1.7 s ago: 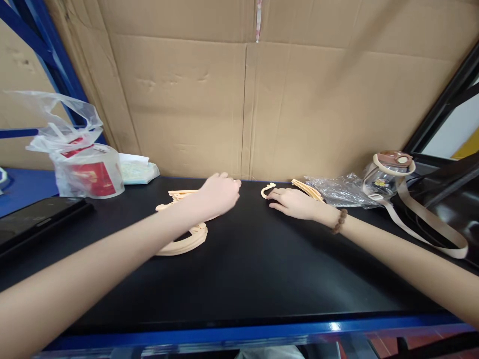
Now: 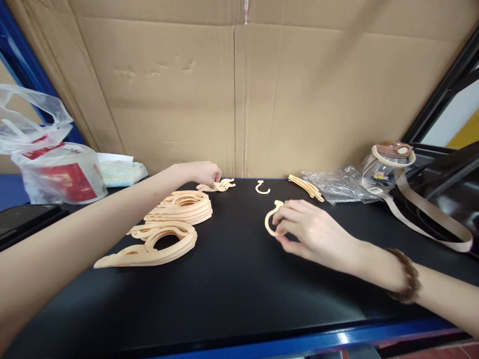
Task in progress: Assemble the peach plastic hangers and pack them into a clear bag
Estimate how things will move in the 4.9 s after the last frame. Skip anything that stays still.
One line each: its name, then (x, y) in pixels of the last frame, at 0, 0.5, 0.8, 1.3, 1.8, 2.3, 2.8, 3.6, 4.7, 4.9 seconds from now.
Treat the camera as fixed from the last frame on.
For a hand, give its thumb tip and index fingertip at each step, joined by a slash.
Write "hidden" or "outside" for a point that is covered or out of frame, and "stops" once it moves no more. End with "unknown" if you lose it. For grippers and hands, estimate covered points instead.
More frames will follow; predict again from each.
peach plastic hanger hook: (269, 220) (269, 254) stops
peach plastic hanger clip pieces: (214, 186) (252, 169) (283, 217) (272, 227) (273, 227) (272, 227) (272, 228) (263, 235) stops
curved peach hanger arm: hidden hidden hidden (290, 185) (299, 201) (296, 204) (282, 217) (281, 215) (285, 194) (288, 199)
curved peach hanger arm: hidden hidden hidden (294, 183) (311, 208) (298, 207) (279, 220) (269, 215) (247, 199) (240, 201)
left hand: (214, 188)/(216, 187) (240, 168)/(239, 169) (259, 220)/(265, 223) (265, 232)/(260, 233) (264, 231)/(263, 234) (259, 229)/(264, 229) (262, 227)/(265, 230) (257, 234)/(266, 228) (248, 216)/(243, 223) (244, 216)/(241, 227)
right hand: (280, 231)/(283, 241) (287, 211)/(295, 211) (304, 188)/(314, 188) (301, 190)/(305, 192) (301, 202)/(309, 207) (298, 206)/(293, 209) (280, 213)/(270, 205) (286, 212)/(282, 219) (293, 198)/(297, 200) (295, 201)/(300, 206)

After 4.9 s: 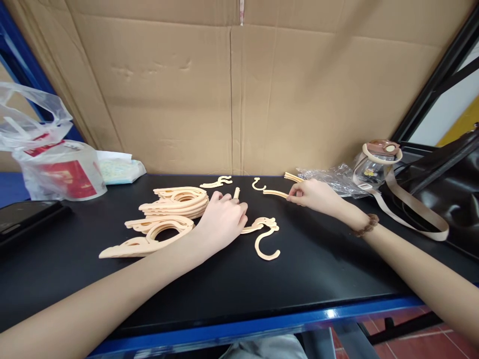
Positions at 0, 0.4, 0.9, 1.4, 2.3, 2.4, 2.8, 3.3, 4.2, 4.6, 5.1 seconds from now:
curved peach hanger arm: (282, 194) (278, 200) (275, 201) (272, 199) (273, 190) (273, 190) (276, 191) (277, 190) (274, 193) (275, 189) (270, 199)
curved peach hanger arm: (237, 196) (239, 201) (241, 206) (241, 201) (259, 196) (260, 197) (260, 199) (259, 198) (259, 200) (261, 197) (257, 198)
left hand: (241, 210)/(238, 220) (236, 206)/(236, 203) (220, 216)/(238, 213) (234, 205)/(241, 204) (266, 203)/(267, 194) (266, 204)/(266, 195) (264, 204)/(271, 192) (262, 203)/(271, 193) (264, 208)/(271, 195) (266, 201)/(267, 194) (264, 198)/(260, 191)
right hand: (289, 196)/(294, 201) (285, 202)/(287, 206) (281, 203)/(284, 206) (275, 208)/(273, 201) (264, 217)/(264, 222) (264, 218)/(264, 223) (267, 216)/(262, 219) (267, 215)/(261, 217) (262, 219)/(263, 223) (263, 214)/(263, 218) (268, 206)/(263, 206)

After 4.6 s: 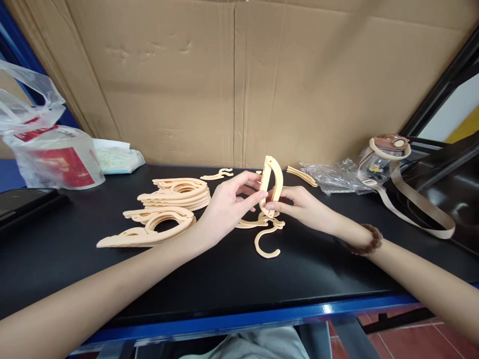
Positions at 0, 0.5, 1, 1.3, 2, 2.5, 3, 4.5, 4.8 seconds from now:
curved peach hanger arm: (278, 182) (273, 192) (280, 181) (275, 186) (275, 189) (276, 189) (285, 175) (281, 195) (282, 191)
curved peach hanger arm: (263, 189) (259, 191) (260, 193) (262, 196) (263, 197) (263, 199) (260, 198) (268, 208) (272, 210)
left hand: (269, 193)/(270, 187) (267, 190)/(262, 184) (268, 192)/(266, 186) (272, 195)/(270, 190) (266, 197)/(261, 159) (266, 200)/(262, 160) (266, 195)/(251, 155) (250, 206)/(249, 208) (256, 210)/(255, 213)
right hand: (265, 207)/(264, 212) (270, 199)/(265, 199) (276, 187)/(272, 187) (271, 194)/(270, 196) (270, 199)/(270, 202) (271, 198)/(266, 196) (281, 181)/(274, 178) (278, 195)/(275, 197) (279, 187)/(274, 188)

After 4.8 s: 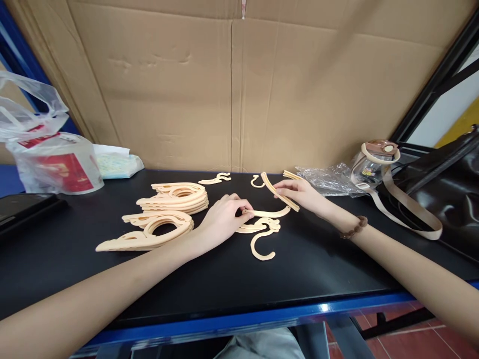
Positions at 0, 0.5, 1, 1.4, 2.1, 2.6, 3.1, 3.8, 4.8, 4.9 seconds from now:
peach plastic hanger hook: (256, 244) (256, 244) (256, 244) (267, 249) (279, 216) (277, 196) (267, 204) (271, 202) (264, 204) (264, 204)
curved peach hanger arm: (278, 194) (275, 195) (258, 210) (244, 189) (230, 208) (235, 216) (236, 222) (236, 220) (228, 212) (228, 213)
curved peach hanger arm: (268, 213) (255, 215) stops
left hand: (253, 213)/(252, 217) (254, 197)/(256, 197) (260, 191)/(260, 190) (247, 191)/(255, 188) (256, 210)/(250, 221) (277, 227)/(254, 232) (279, 245)/(256, 237) (283, 240)/(252, 238) (263, 228)/(242, 232) (264, 229)/(243, 232)
right hand: (275, 191)/(270, 192) (273, 194)/(263, 192) (259, 221)/(258, 224) (273, 238)/(277, 234) (285, 229)/(291, 227) (274, 209)/(274, 214) (268, 221)/(271, 226) (268, 214)/(268, 221) (260, 219)/(263, 226) (260, 221)/(264, 226)

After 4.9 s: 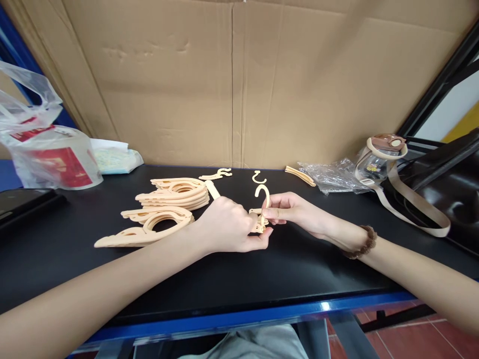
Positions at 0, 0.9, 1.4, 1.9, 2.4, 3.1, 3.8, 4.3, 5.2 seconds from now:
peach plastic hanger hook: (266, 199) (264, 198) (264, 154) (243, 162) (240, 170) (243, 174) (249, 176) (257, 181) (251, 174)
curved peach hanger arm: (229, 208) hidden hidden (222, 218) (224, 221) (228, 225) (230, 227) (233, 229) (237, 230)
curved peach hanger arm: (256, 211) (256, 211) (256, 211) (271, 210) (284, 166) (298, 190) (279, 200) (280, 200) (283, 199)
right hand: (262, 217)/(266, 222) (260, 210)/(267, 217) (272, 190)/(270, 185) (285, 206)/(276, 197) (285, 184)/(288, 184) (285, 179)/(283, 180) (272, 209)/(276, 204) (272, 212)/(276, 207) (278, 211)/(287, 204)

